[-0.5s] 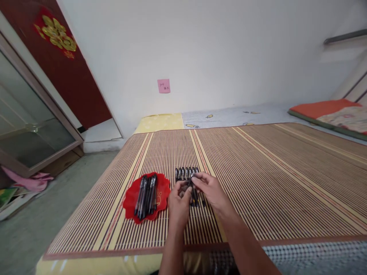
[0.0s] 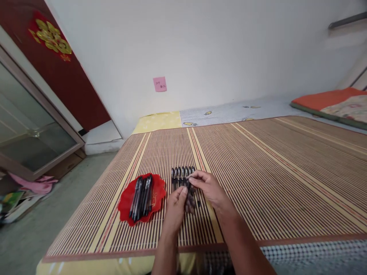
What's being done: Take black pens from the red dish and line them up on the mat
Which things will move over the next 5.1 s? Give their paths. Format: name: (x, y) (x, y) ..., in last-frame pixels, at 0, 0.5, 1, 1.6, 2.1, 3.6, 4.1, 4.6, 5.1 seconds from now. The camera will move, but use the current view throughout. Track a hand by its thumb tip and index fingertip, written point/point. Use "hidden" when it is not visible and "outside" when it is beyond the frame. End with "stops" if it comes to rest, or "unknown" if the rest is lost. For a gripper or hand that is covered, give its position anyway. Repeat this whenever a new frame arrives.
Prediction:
black pen: (189, 188) (189, 190) (189, 192) (211, 175) (195, 203) (207, 195) (205, 193) (203, 193) (201, 188)
black pen: (187, 198) (186, 201) (187, 206) (192, 198) (188, 204) hidden hidden hidden hidden
left hand: (191, 188)/(190, 194) (192, 192)/(187, 194) (192, 191)/(189, 198) (193, 195)/(191, 202) (186, 186)/(184, 186) (205, 205)/(208, 200) (204, 205)/(208, 199) (205, 207)/(208, 202) (203, 208)/(207, 204)
right hand: (188, 179)/(189, 181) (188, 181)/(190, 184) (189, 180)/(191, 182) (216, 162)/(217, 163) (185, 193)/(189, 195) (201, 182)/(201, 185) (205, 189)/(204, 188) (203, 188)/(204, 190) (204, 182)/(199, 176)

